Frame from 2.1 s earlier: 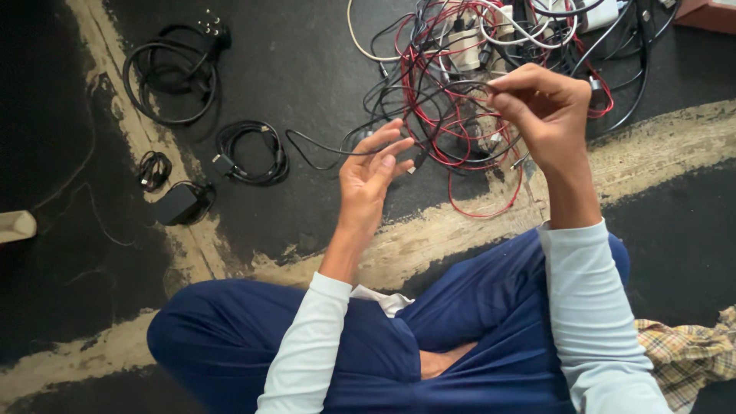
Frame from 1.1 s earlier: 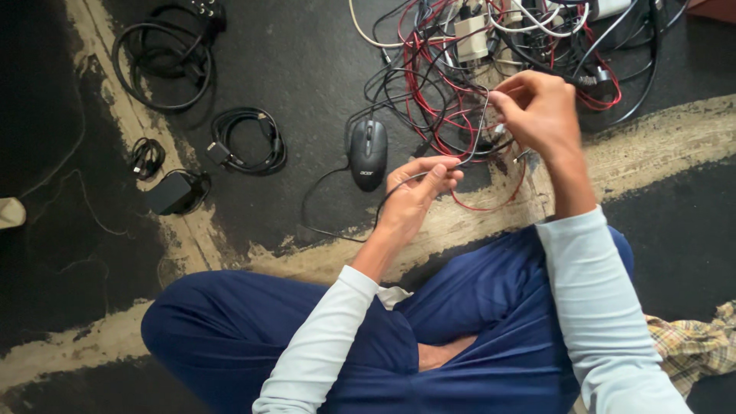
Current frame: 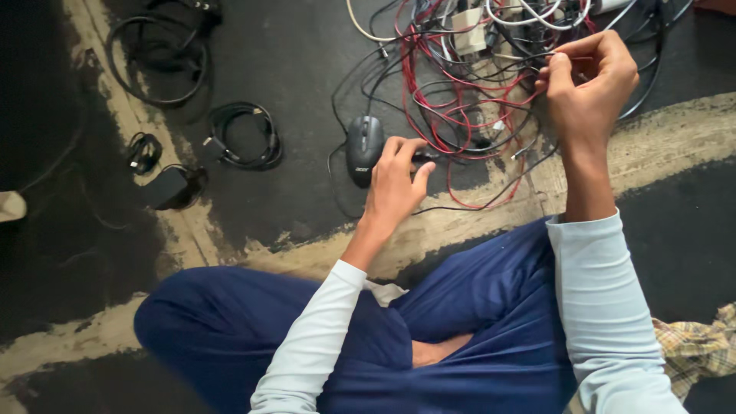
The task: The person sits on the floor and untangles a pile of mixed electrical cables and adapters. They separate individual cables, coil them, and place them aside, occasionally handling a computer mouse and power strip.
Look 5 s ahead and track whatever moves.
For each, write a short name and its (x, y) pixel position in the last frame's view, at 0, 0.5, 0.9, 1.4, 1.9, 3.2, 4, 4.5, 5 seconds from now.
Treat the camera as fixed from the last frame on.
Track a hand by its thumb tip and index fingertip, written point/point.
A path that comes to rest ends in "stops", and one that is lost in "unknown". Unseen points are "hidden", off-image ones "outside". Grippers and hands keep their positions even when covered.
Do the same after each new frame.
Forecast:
thin black USB mouse cable: (483, 205) (469, 186) (473, 204) (466, 193) (475, 193) (519, 121) (385, 245) (388, 233) (386, 244)
left hand: (427, 166)/(422, 143) (425, 164)/(418, 156) (408, 146)/(405, 138) (412, 149)/(417, 143) (419, 154)/(422, 137) (403, 160)/(399, 138) (343, 213)/(341, 216) (390, 256)/(387, 233) (372, 226)/(376, 214)
right hand: (561, 50)/(563, 51) (567, 37)/(569, 41) (492, 88)/(502, 72) (514, 70)/(520, 58) (568, 63)/(572, 61) (626, 67)/(611, 78) (393, 257)/(429, 221) (407, 214)/(406, 185) (405, 203)/(401, 170)

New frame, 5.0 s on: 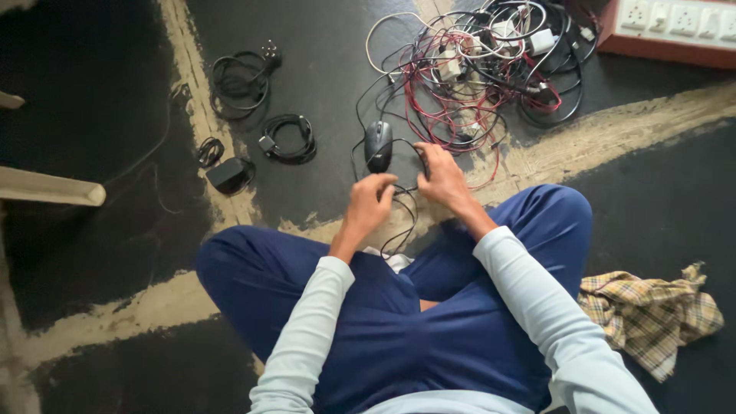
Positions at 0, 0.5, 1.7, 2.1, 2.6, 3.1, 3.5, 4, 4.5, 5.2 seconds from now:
black computer mouse: (378, 146) (378, 146) (378, 146) (369, 144) (362, 131) (352, 134) (349, 141) (359, 144) stops
thin black USB mouse cable: (403, 207) (401, 190) (408, 178) (401, 173) (389, 140) (383, 132) (385, 125) (387, 131) (391, 134) (403, 123)
left hand: (391, 187)/(395, 177) (365, 102)/(368, 98) (413, 34)/(410, 46) (368, 18)/(372, 30) (339, 55)/(341, 65) (335, 100)/(335, 109) (362, 149)/(357, 153) (357, 176)/(357, 176) (359, 67)/(361, 51) (418, 1)/(405, 5)
right hand: (418, 175)/(416, 144) (412, 152)/(411, 137) (462, 129)/(471, 112) (463, 124)/(469, 110) (453, 113)/(448, 104) (461, 79)/(459, 70) (451, 70)/(464, 58) (455, 88)/(462, 80) (448, 81)/(448, 65) (445, 77)/(455, 65)

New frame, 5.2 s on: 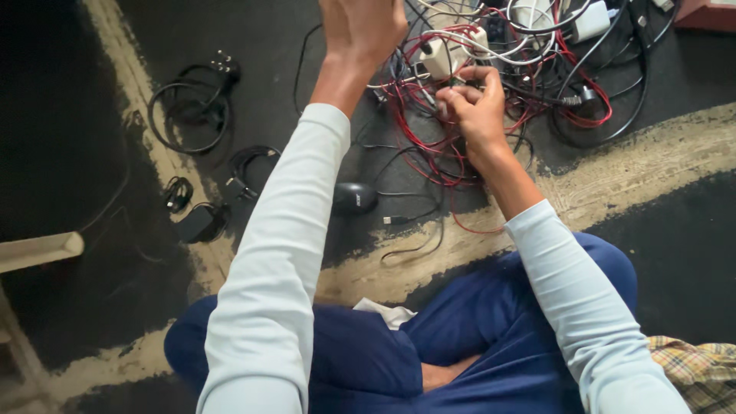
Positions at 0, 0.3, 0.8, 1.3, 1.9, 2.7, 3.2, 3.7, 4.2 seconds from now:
thin black USB mouse cable: (397, 155) (391, 156) (388, 45) (350, 31) (385, 174) (390, 175) (409, 176) (402, 158) (399, 201)
right hand: (448, 92)/(461, 73) (447, 99)/(444, 92) (451, 93)/(454, 88) (448, 121)/(457, 104) (445, 102)/(451, 92) (466, 129)/(475, 113) (457, 119)/(455, 95) (473, 102)/(478, 67) (425, 244)/(409, 233)

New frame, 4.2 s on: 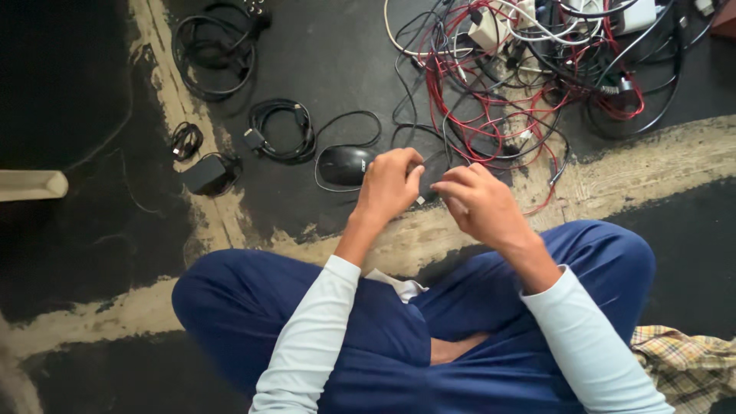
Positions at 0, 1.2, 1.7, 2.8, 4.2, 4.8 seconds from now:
thin black USB mouse cable: (425, 155) (499, 164) (496, 176) (464, 161) (475, 218) (489, 220)
left hand: (421, 167)/(419, 161) (435, 150)/(444, 161) (433, 153)/(433, 155) (436, 171)/(443, 166) (434, 194)/(438, 193) (446, 209)/(442, 214)
right hand: (449, 199)/(436, 186) (598, 136)/(583, 124) (602, 104)/(615, 110) (505, 135)/(517, 121) (544, 167)/(538, 162) (586, 149)/(580, 104)

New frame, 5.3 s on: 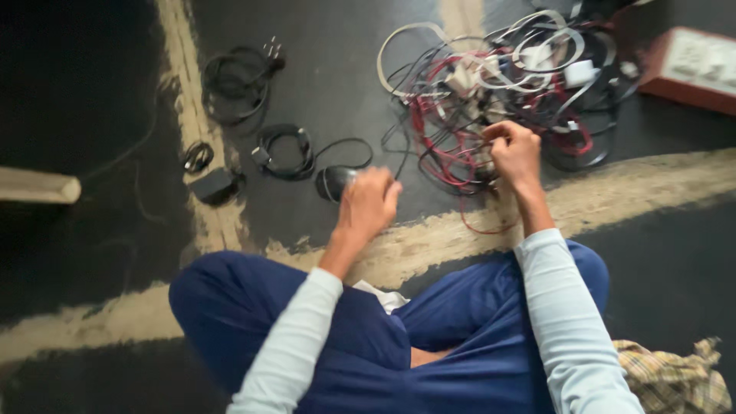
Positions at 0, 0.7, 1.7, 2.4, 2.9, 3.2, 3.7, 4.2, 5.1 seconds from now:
black computer mouse: (336, 182) (371, 185) (387, 214) stops
thin black USB mouse cable: (405, 155) (418, 161) (430, 167) (431, 167) (429, 160) (423, 129) (403, 131) (397, 135) (378, 154)
left hand: (399, 190)/(390, 185) (403, 202)/(392, 177) (452, 48)/(466, 33) (423, 11)/(418, 12) unknown
right hand: (503, 138)/(487, 131) (500, 123)/(486, 116) (470, 89)/(479, 94) (471, 95)/(470, 95) (476, 96)/(476, 99) (496, 77)/(496, 79) (480, 87)/(473, 80) (471, 84)/(472, 80) (424, 185)/(435, 165)

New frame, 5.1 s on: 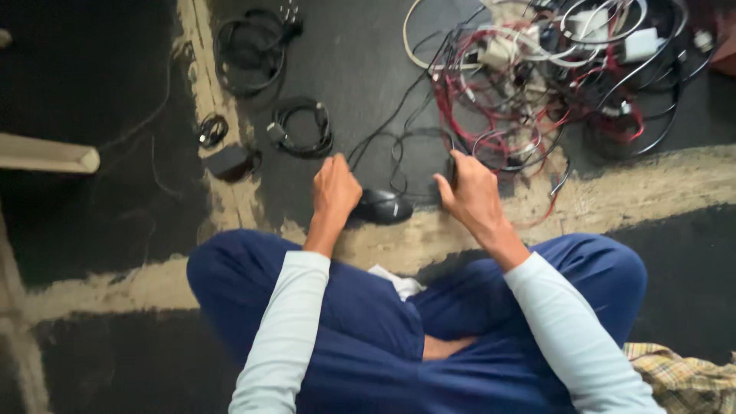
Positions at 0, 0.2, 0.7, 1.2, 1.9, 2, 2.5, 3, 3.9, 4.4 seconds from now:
thin black USB mouse cable: (391, 138) (383, 148) (392, 166) (410, 162) (399, 162) (396, 162) (397, 155) (408, 150) (446, 174) (456, 181)
left hand: (346, 174)/(342, 166) (354, 175)/(348, 165) (387, 179)/(363, 176) (372, 185)/(359, 178) (371, 165)/(369, 161) (362, 173)/(358, 171) (356, 187)/(342, 179) (377, 159)/(369, 154) (476, 48)/(483, 33) (487, 40)/(475, 36)
right hand: (439, 173)/(451, 153) (420, 192)/(424, 177) (416, 205)/(414, 197) (457, 168)/(453, 161) (421, 169)/(418, 150) (433, 162)/(434, 141) (542, 115)/(547, 114) (566, 99)/(570, 79) (528, 82)/(516, 63) (527, 81)/(515, 65)

